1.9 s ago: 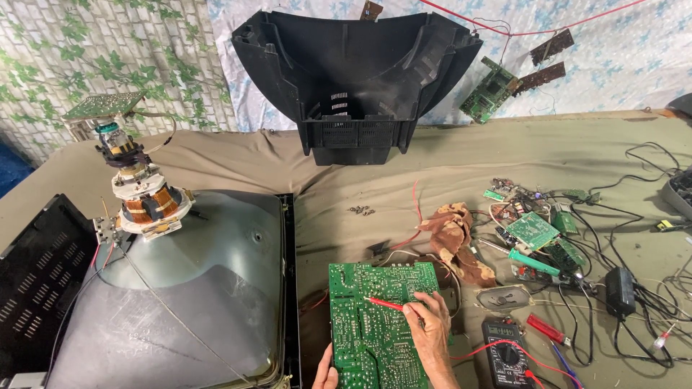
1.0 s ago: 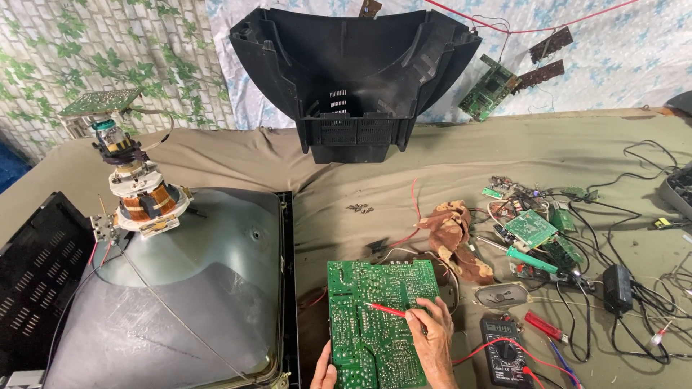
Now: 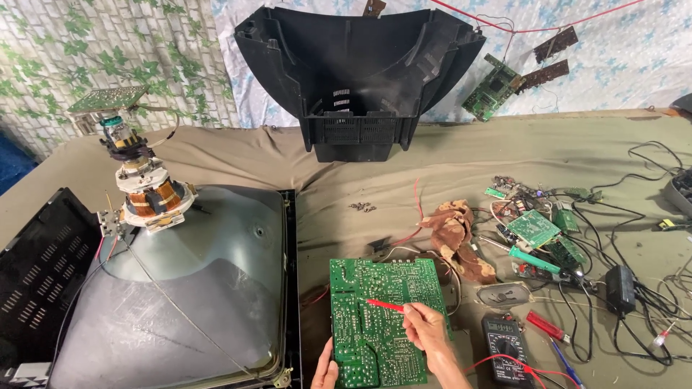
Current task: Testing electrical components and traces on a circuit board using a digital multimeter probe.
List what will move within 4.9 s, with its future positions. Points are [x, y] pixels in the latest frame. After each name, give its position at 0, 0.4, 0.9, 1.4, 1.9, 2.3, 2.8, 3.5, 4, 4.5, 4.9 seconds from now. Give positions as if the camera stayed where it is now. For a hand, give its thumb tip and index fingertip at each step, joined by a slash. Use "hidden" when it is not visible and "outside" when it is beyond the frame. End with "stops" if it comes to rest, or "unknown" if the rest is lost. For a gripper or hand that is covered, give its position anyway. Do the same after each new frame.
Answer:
red multimeter probe: [390, 307] [388, 305] [385, 305] [382, 306] [377, 304] [377, 305] [373, 305] [372, 307] [426, 322] [426, 331] [421, 336]
right hand: [405, 311]/[401, 316] [402, 311]/[398, 317] [398, 309]/[393, 311] [396, 309]/[390, 314] [392, 308]/[387, 313] [392, 308]/[385, 311] [386, 306]/[380, 313] [386, 310]/[379, 313] [442, 331]/[437, 323] [443, 338]/[435, 330] [438, 340]/[430, 333]

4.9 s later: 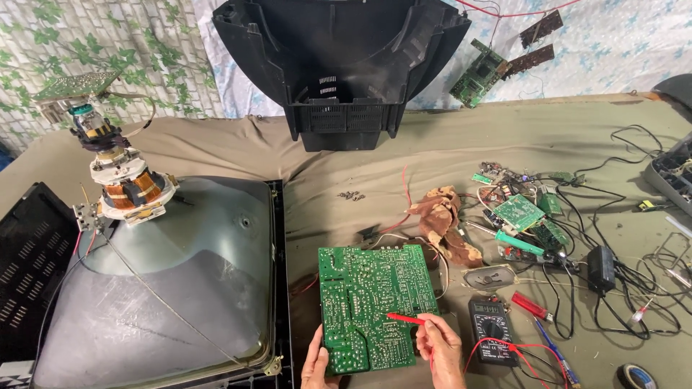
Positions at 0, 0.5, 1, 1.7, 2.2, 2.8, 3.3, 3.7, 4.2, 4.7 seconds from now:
red multimeter probe: [410, 320] [407, 320] [406, 320] [404, 321] [405, 321] [400, 326] stops
right hand: [426, 324]/[419, 317] [426, 322]/[417, 318] [423, 321]/[415, 317] [422, 322]/[413, 318] [422, 322]/[413, 318] [418, 325]/[408, 323] stops

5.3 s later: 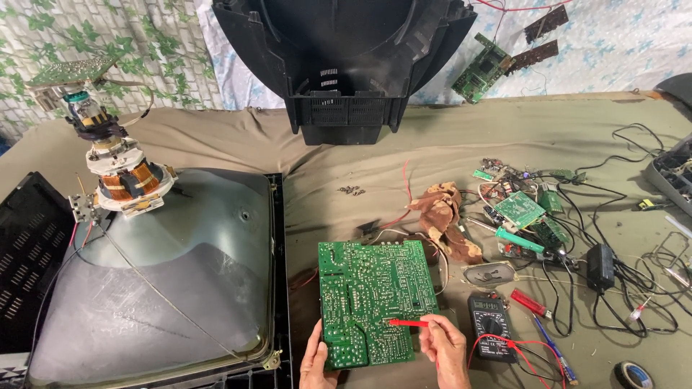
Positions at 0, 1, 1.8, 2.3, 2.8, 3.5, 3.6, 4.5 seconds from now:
red multimeter probe: [412, 323] [421, 323] [427, 322] [428, 325] [425, 327] [422, 328] stops
right hand: [430, 324]/[421, 320] [439, 324]/[430, 321] [441, 329]/[436, 321] [442, 326]/[435, 323] [440, 327]/[434, 324] [439, 326]/[432, 325] stops

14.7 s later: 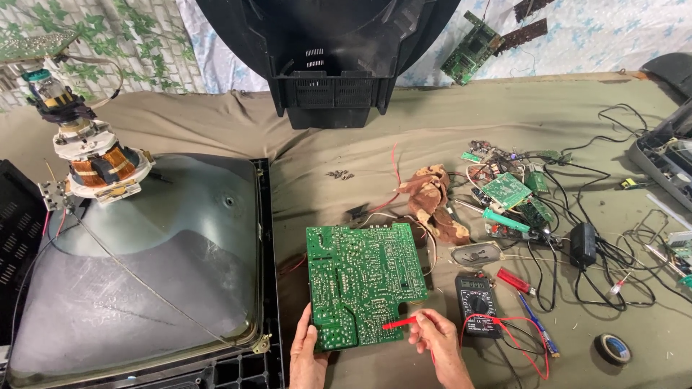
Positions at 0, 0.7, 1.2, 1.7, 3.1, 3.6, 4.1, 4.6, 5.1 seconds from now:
red multimeter probe: [403, 322] [402, 321] [402, 321] [414, 311] [419, 305] [418, 301] stops
right hand: [419, 316]/[412, 321] [417, 315]/[409, 319] [417, 315]/[409, 319] [429, 311]/[424, 309] [434, 308]/[428, 305] [434, 304]/[428, 300] stops

